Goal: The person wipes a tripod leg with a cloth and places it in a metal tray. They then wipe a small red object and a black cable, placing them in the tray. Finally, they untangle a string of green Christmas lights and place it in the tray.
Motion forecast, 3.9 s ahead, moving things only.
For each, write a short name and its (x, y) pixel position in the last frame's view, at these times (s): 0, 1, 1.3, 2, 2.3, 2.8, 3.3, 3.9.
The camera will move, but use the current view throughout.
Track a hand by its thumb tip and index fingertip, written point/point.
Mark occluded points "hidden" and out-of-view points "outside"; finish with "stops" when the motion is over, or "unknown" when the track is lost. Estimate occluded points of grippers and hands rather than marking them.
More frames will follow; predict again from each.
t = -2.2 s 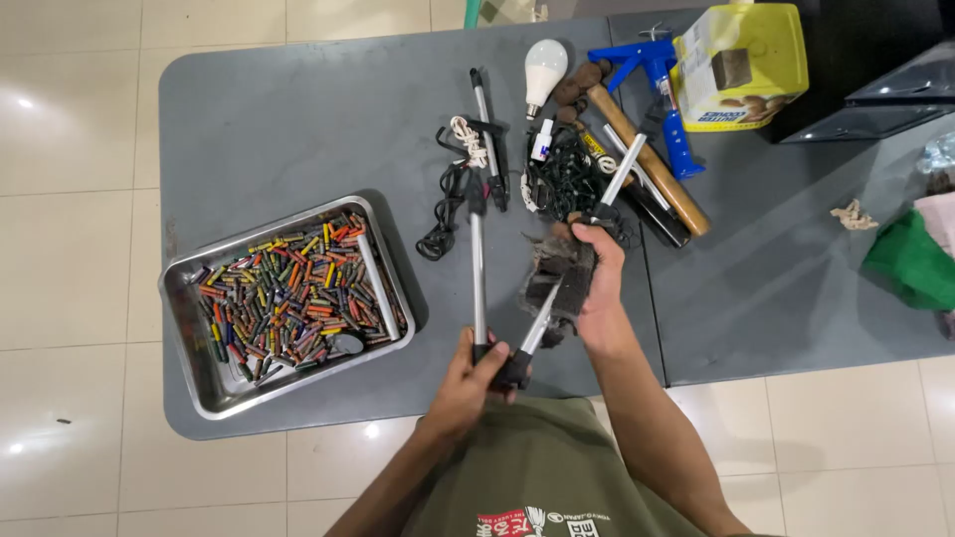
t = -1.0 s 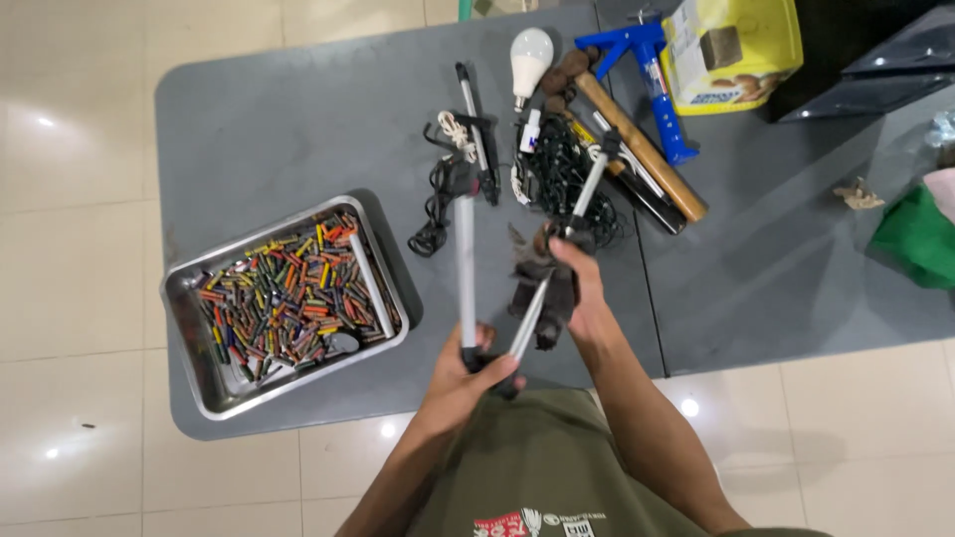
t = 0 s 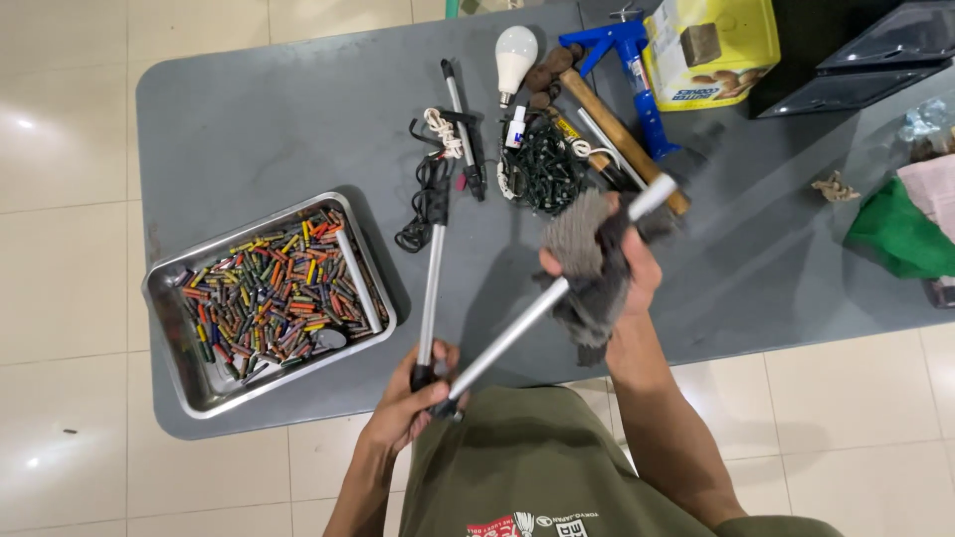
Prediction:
silver and black two-legged tripod: (485, 321) (537, 316) (513, 323) (500, 326) (497, 332) (482, 326) (470, 340) (469, 342)
dark grey cloth: (588, 268) (594, 282) (568, 265) (590, 235) (592, 249) (584, 264) (601, 236) (648, 217)
left hand: (444, 389)/(445, 354) (526, 353)/(542, 337) (515, 345)/(509, 313) (490, 357)/(487, 327) (483, 363)/(485, 342) (505, 323)/(499, 306) (484, 337)/(494, 341) (474, 347)/(472, 352)
right hand: (638, 234)/(608, 213) (656, 218)/(582, 217) (610, 192)/(576, 237) (595, 189)/(582, 195) (610, 194)/(596, 198) (592, 225)/(561, 235) (675, 191)/(622, 184) (708, 186)/(664, 178)

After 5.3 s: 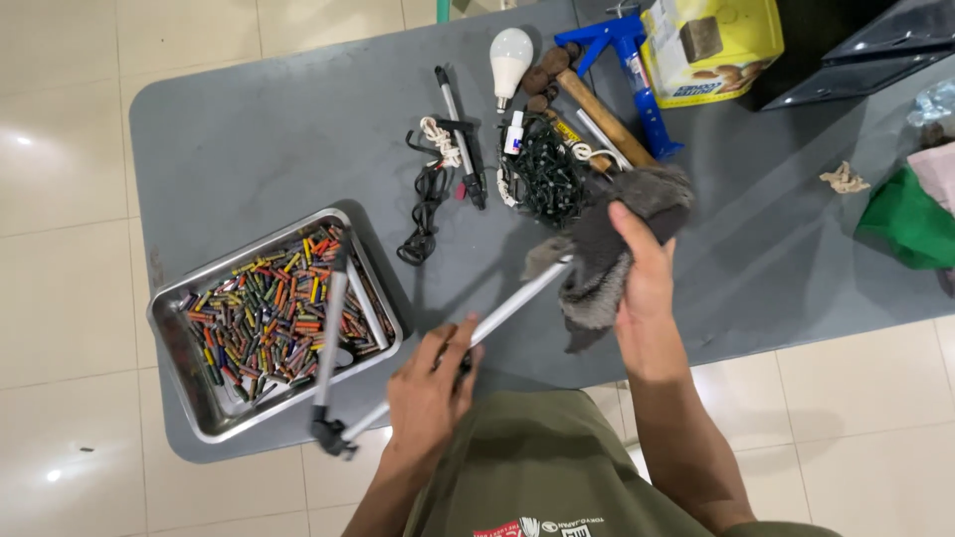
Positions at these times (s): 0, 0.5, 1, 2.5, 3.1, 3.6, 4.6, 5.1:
silver and black two-legged tripod: (440, 355) (454, 365) (437, 364) (551, 318) (578, 305) (587, 325) (568, 368) (545, 351)
dark grey cloth: (612, 246) (663, 227) (550, 313) (564, 263) (526, 291) (593, 266) (636, 265) (662, 227)
left hand: (478, 350)/(473, 316) (483, 359)/(473, 341) (494, 346)/(489, 324) (480, 309)/(481, 296) (486, 319)/(478, 321) (499, 341)/(517, 358) (470, 363)/(483, 392) (442, 377)/(437, 365)
right hand: (615, 209)/(622, 185) (709, 176)/(662, 177) (559, 288)/(517, 281) (577, 211)/(579, 190) (497, 275)/(505, 249) (586, 220)/(586, 201) (678, 261)/(676, 225) (745, 156)/(674, 161)

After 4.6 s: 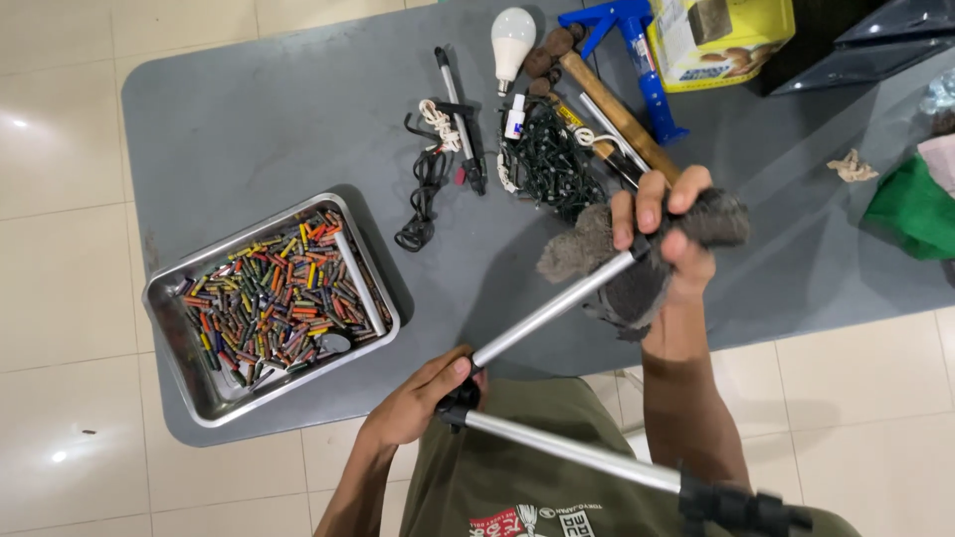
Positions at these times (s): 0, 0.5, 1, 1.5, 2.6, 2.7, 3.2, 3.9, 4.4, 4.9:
silver and black two-legged tripod: (564, 365) (541, 348) (535, 286) (471, 307) (487, 348) (494, 345) (472, 339) (463, 334) (466, 340) (463, 329)
dark grey cloth: (634, 261) (661, 222) (642, 241) (571, 314) (531, 305) (585, 259) (519, 301) (495, 287) (514, 287) (535, 277)
left hand: (465, 360)/(479, 388) (438, 373)/(433, 361) (474, 361)/(438, 325) (406, 339)/(410, 275) (527, 368)/(500, 340) (531, 365)/(501, 337) (517, 346)/(496, 311) (494, 316)/(465, 266) (514, 326)/(491, 307) (500, 338)/(471, 308)
right hand: (676, 257)/(675, 221) (747, 150)/(674, 155) (635, 184)/(636, 172) (588, 242)/(565, 262) (500, 342)/(506, 251) (532, 293)/(562, 211) (500, 312)/(490, 272) (492, 313)/(483, 297) (502, 308)/(502, 283) (502, 300)/(514, 265)

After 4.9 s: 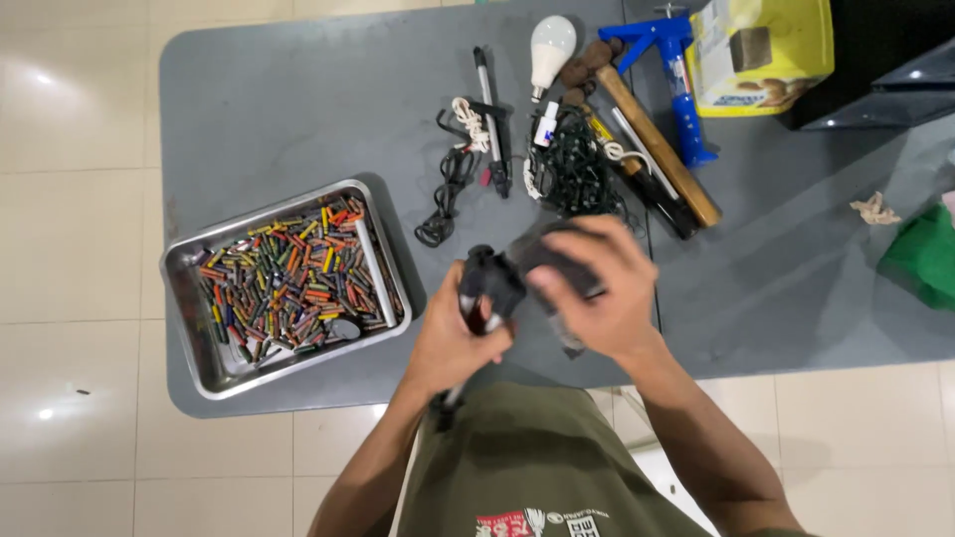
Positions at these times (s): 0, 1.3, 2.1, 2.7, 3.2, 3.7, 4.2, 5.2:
silver and black two-legged tripod: (475, 316) (359, 280) (370, 273) (259, 236) (261, 227) (257, 229) (255, 226) (269, 240)
dark grey cloth: (558, 268) (543, 365) (512, 363) (515, 365) (517, 366) (513, 370) (514, 375) (512, 377)
plain silver tube: (376, 273) (376, 273) (347, 250) (220, 222) (225, 210) (223, 217) (230, 234) (193, 225)
left hand: (511, 328)/(484, 296) (317, 223)/(343, 228) (386, 258)/(322, 230) (280, 258)/(298, 200) (272, 248)/(297, 195) (309, 242)/(314, 229) (316, 240)/(314, 230) (264, 214)/(258, 191)
right hand: (522, 288)/(539, 254) (532, 335)/(535, 320) (502, 336)/(509, 321) (504, 333)/(513, 322) (510, 334)/(522, 322) (504, 336)/(517, 322) (505, 342)/(517, 328) (504, 344)/(517, 331)

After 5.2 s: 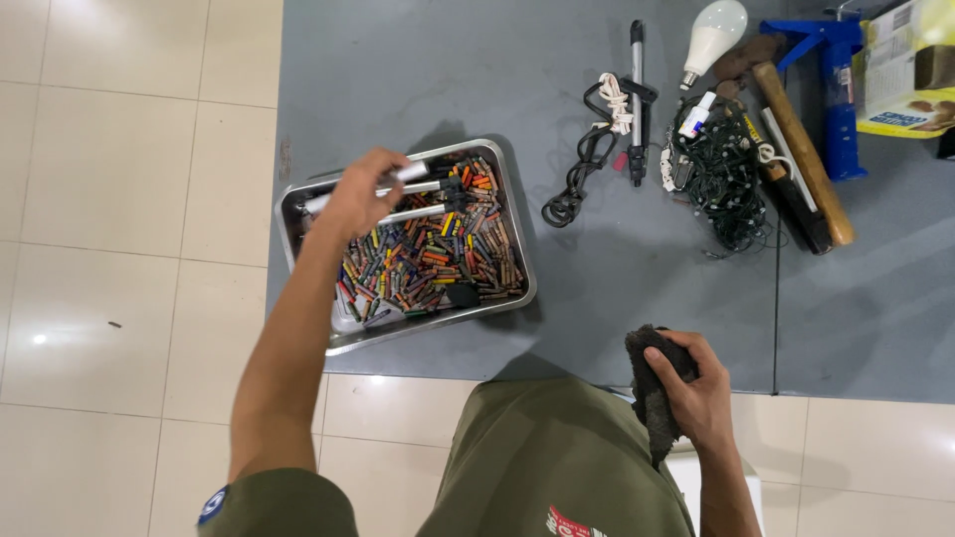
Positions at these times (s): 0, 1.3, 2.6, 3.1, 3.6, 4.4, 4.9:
silver and black two-legged tripod: (391, 209) (391, 209) (395, 217) (379, 206) (365, 199) stops
dark grey cloth: (654, 385) (657, 383) (654, 379) (658, 375) (680, 379) (824, 410) (790, 348)
plain silver tube: (366, 186) (388, 213) (400, 215) (379, 205) (366, 197) stops
single silver tripod pole with black ends: (637, 103) (637, 103) (637, 103) (637, 103) (637, 103) (627, 89) (744, 140)
left hand: (399, 183)/(401, 158) (408, 214)/(407, 200) (437, 223)/(428, 202) (413, 222)/(410, 192) (497, 215)/(507, 178) (607, 157)/(609, 136) (663, 208)/(647, 185)
right hand: (651, 351)/(657, 338) (653, 351)/(659, 339) (648, 347)/(658, 335) (654, 344)/(663, 331) (676, 344)/(683, 336) (836, 372)/(832, 367) (798, 310)/(791, 299)

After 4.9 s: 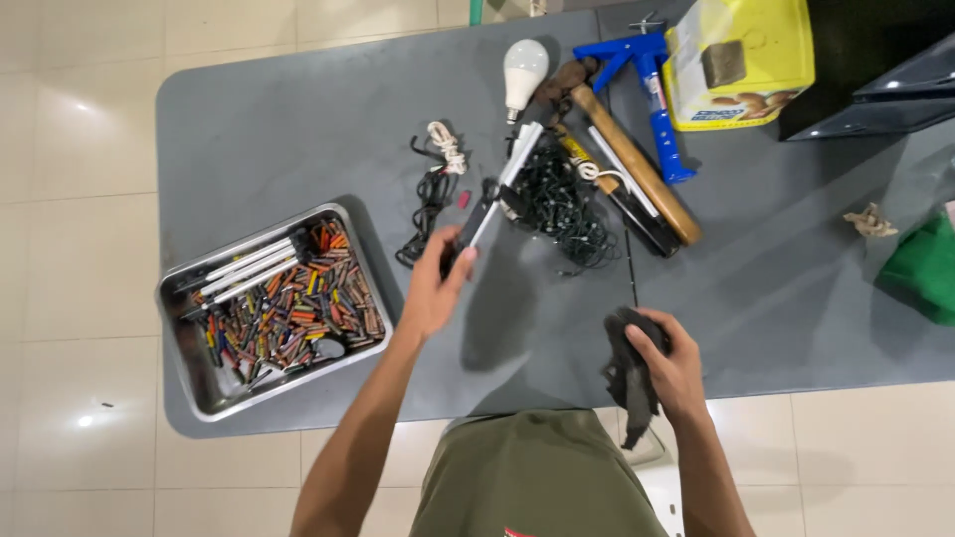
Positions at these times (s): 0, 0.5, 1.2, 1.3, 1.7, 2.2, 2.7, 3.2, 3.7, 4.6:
dark grey cloth: (633, 370) (553, 361) (480, 390) (478, 387) (551, 358) (567, 381) (517, 380) (491, 367) (549, 339) (570, 263)
single silver tripod pole with black ends: (500, 186) (495, 319) (425, 340) (421, 340) (476, 340) (558, 337) (514, 308) (500, 292) (512, 339) (495, 354)
left hand: (471, 253)/(458, 232) (425, 367)/(425, 339) (385, 380)/(384, 362) (390, 377)/(385, 355) (294, 387)/(349, 393) (455, 404)/(426, 335) (489, 389)/(482, 399) (479, 402)/(463, 357) (483, 414)/(489, 430) (461, 431)/(445, 434)
right hand: (631, 330)/(634, 318) (542, 311)/(536, 263) (471, 334)/(464, 317) (471, 336)/(464, 319) (568, 307)/(560, 288) (574, 337)/(571, 312) (573, 310)/(499, 301) (467, 346)/(477, 318) (531, 303)/(526, 278) (608, 239)/(580, 229)

